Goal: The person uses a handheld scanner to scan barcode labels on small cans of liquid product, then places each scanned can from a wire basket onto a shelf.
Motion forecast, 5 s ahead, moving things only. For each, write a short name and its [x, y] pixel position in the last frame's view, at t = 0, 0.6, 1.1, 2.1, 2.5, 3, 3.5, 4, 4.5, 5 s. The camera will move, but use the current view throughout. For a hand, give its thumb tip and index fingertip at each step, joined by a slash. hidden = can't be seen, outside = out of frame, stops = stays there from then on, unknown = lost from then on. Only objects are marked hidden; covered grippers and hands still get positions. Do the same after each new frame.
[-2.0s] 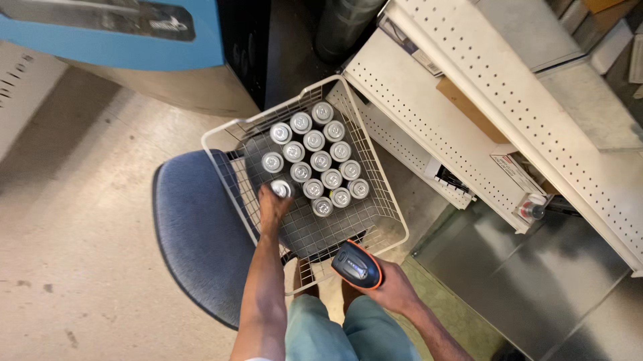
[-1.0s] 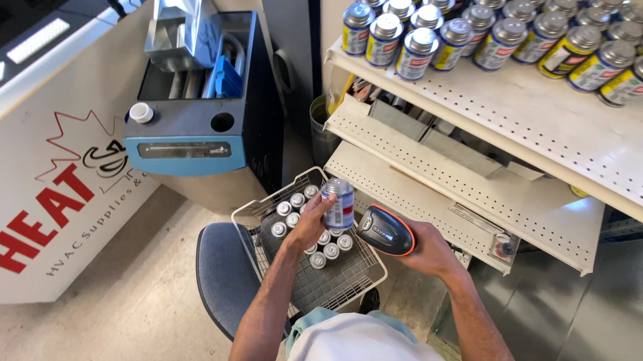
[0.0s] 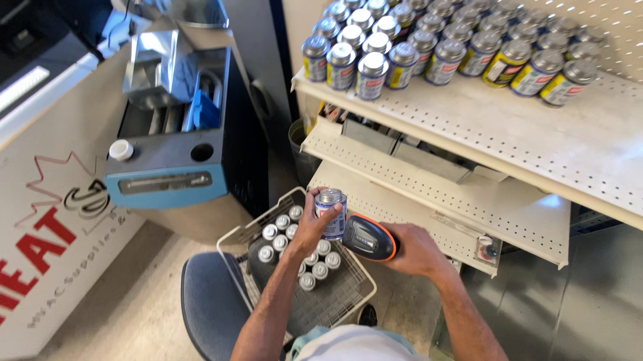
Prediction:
black and orange barcode scanner: [369, 239] [400, 218] [416, 207] [373, 221] [337, 253] [327, 292] [326, 289] [317, 265] [350, 235] [366, 234]
small metal can with blue label: [331, 213] [411, 108] [430, 77] stops
small metal can with blue label: [266, 255] [266, 255] [266, 255] [266, 255] [266, 255] [266, 253] [265, 258] [268, 247] [311, 207] [326, 203]
left hand: [347, 207]/[331, 189] [427, 119]/[404, 89] [440, 90]/[421, 57] [331, 158]/[327, 141] [262, 253]/[255, 242] [268, 266]/[262, 245] [272, 261]/[259, 256] [262, 242]/[262, 234] [298, 200]/[306, 181] [320, 197]/[323, 182]
right hand: [379, 258]/[367, 237] [387, 235]/[394, 211] [403, 221]/[409, 206] [363, 239]/[366, 216] [333, 274]/[335, 259] [324, 307]/[326, 291] [321, 302]/[325, 289] [318, 282]/[314, 265] [363, 260]/[352, 233] [377, 259]/[368, 232]

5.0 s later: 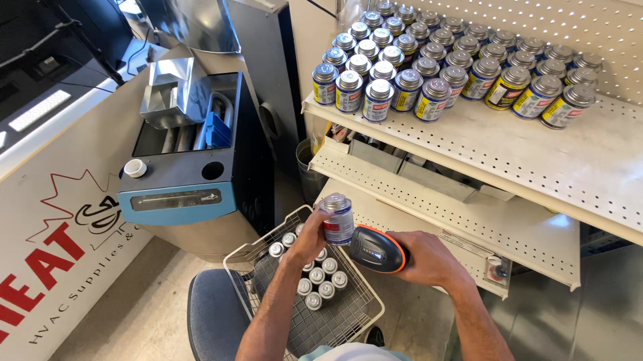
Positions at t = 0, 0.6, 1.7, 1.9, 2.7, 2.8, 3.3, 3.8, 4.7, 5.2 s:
black and orange barcode scanner: [378, 250] [377, 246] [377, 245] [388, 241] [421, 223] [421, 223] [412, 224] [368, 256] [370, 314] [360, 274]
small metal can with blue label: [338, 219] [341, 215] [344, 215] [359, 199] [405, 113] [406, 112] stops
small metal can with blue label: [313, 301] [313, 301] [313, 301] [313, 301] [313, 301] [313, 301] [313, 301] [313, 301] [314, 303] [306, 263]
left hand: [332, 212]/[334, 198] [334, 208]/[336, 195] [356, 209]/[347, 197] [374, 200]/[356, 181] [422, 121]/[396, 99] [422, 119]/[397, 97] [403, 129]/[387, 105] [300, 252]/[298, 241] [318, 309]/[310, 292] [299, 259]/[299, 263]
right hand: [389, 274]/[379, 247] [393, 270]/[378, 245] [394, 268]/[382, 242] [395, 264]/[390, 237] [415, 241]/[417, 222] [416, 239]/[416, 221] [406, 241]/[409, 223] [365, 273]/[365, 257] [370, 326]/[369, 310] [360, 291]/[358, 270]

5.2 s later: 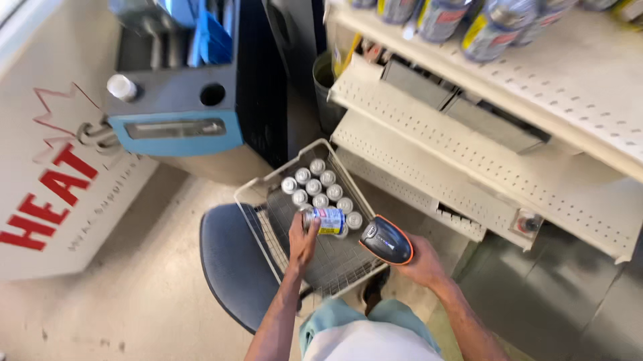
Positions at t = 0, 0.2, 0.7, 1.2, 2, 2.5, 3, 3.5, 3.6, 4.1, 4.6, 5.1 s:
black and orange barcode scanner: [386, 241] [395, 240] [419, 240] [414, 234] [417, 240] [413, 240] [452, 236] [517, 207] [520, 204] [527, 191] [519, 192] [444, 211]
small metal can with blue label: [325, 221] [331, 204] [364, 192] [366, 203] [371, 200] [377, 206] [432, 186] [612, 52] [620, 35] [629, 5] outside [630, 11]
left hand: [317, 219]/[316, 218] [326, 202]/[317, 195] [356, 190]/[352, 157] [378, 199]/[356, 166] [363, 196]/[369, 173] [387, 205]/[370, 177] [440, 192]/[418, 156] [622, 72]/[594, 20] [618, 58]/[601, 2] [621, 32]/outside [612, 36]/outside [399, 122]/[399, 101]
right hand: [384, 260]/[383, 236] [394, 261]/[391, 234] [409, 262]/[413, 223] [430, 264]/[418, 232] [428, 271]/[419, 243] [436, 271]/[417, 244] [453, 259]/[452, 226] [501, 225]/[516, 198] [505, 222]/[519, 194] [523, 211]/[523, 193] [515, 209]/[515, 192] [439, 234]/[446, 217]

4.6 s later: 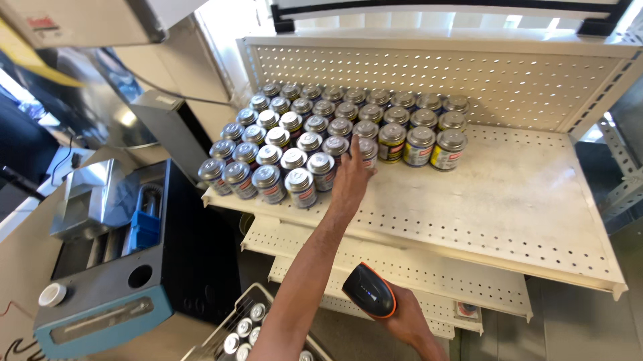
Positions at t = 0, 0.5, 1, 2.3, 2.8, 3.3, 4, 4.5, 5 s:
black and orange barcode scanner: [369, 292] [320, 329] outside outside [302, 360] [301, 360] outside outside [346, 312]
small metal can with yellow and black label: outside outside outside outside [244, 335] [252, 341] [252, 344] [256, 343] [305, 272]
left hand: [376, 172]/[354, 136] [260, 265]/[253, 250] outside outside/[229, 350] [233, 340]/[231, 305] [242, 342]/[249, 311] [242, 334]/[257, 318] [249, 334]/[260, 316] [315, 284]/[300, 251]
right hand: [369, 307]/[367, 292] [320, 354]/[324, 334] outside outside outside/[303, 358] outside/[304, 359] outside outside [336, 331]/[344, 313]

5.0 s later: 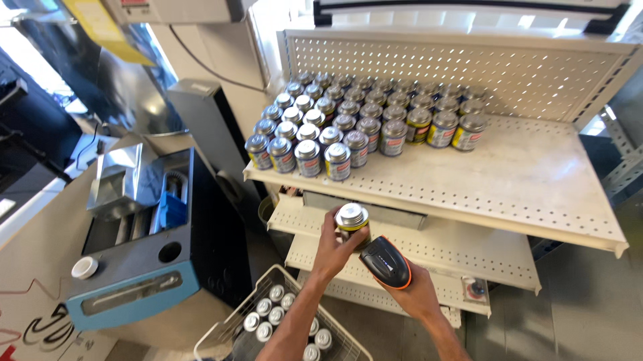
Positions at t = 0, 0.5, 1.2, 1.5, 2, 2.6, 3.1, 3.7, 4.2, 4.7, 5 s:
black and orange barcode scanner: [385, 263] [401, 247] [402, 242] [392, 247] [341, 307] outside outside [307, 318] [329, 304] [353, 291] [378, 264]
small metal can with yellow and black label: [353, 225] [386, 156] [382, 149] stops
small metal can with blue label: [270, 339] [270, 339] [270, 339] [270, 339] [270, 339] [274, 342] [273, 343] [271, 299] [294, 282] [311, 272] [348, 221]
left hand: [365, 230]/[345, 209] [398, 166]/[375, 143] [382, 161]/[369, 133] [364, 175]/[356, 158] [259, 322]/[251, 309] [291, 352]/[266, 344] [279, 345]/[267, 341] [265, 283]/[274, 279] [292, 261]/[302, 263] [329, 261]/[314, 244] [371, 231]/[343, 204]
right hand: [377, 278]/[382, 265] [391, 261]/[396, 249] [392, 254]/[396, 244] [381, 260]/[386, 234] [334, 328]/[338, 309] outside outside [328, 336]/[312, 315] [354, 322]/[343, 307] [363, 318]/[354, 287] [374, 282]/[372, 263]

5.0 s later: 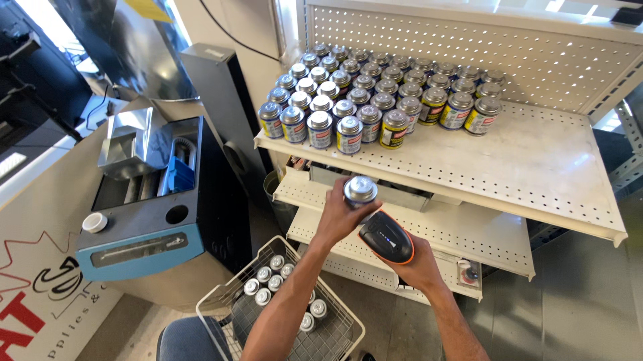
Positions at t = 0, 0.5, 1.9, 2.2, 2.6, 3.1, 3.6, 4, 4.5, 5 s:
black and orange barcode scanner: [386, 238] [398, 230] [382, 233] [361, 251] [330, 296] [322, 321] [324, 317] [316, 290] [351, 242] [371, 237]
small metal can with blue label: [360, 195] [384, 145] [375, 141] stops
small metal can with blue label: [251, 287] [251, 287] [251, 287] [251, 287] [251, 287] [252, 283] [246, 292] [256, 270] [308, 218] [335, 213]
left hand: [384, 204]/[356, 178] [396, 159]/[375, 128] [346, 183]/[348, 162] [280, 256]/[278, 241] [251, 308]/[252, 293] [253, 295]/[256, 274] [255, 298]/[240, 284] [254, 273]/[250, 263] [292, 211]/[304, 191] [324, 203]/[333, 182]
right hand: [380, 254]/[380, 237] [392, 245]/[394, 229] [379, 248]/[379, 233] [360, 267]/[358, 253] [327, 312]/[329, 299] [319, 332]/[320, 320] [320, 328]/[321, 315] [313, 309]/[312, 286] [355, 263]/[348, 241] [384, 260]/[376, 238]

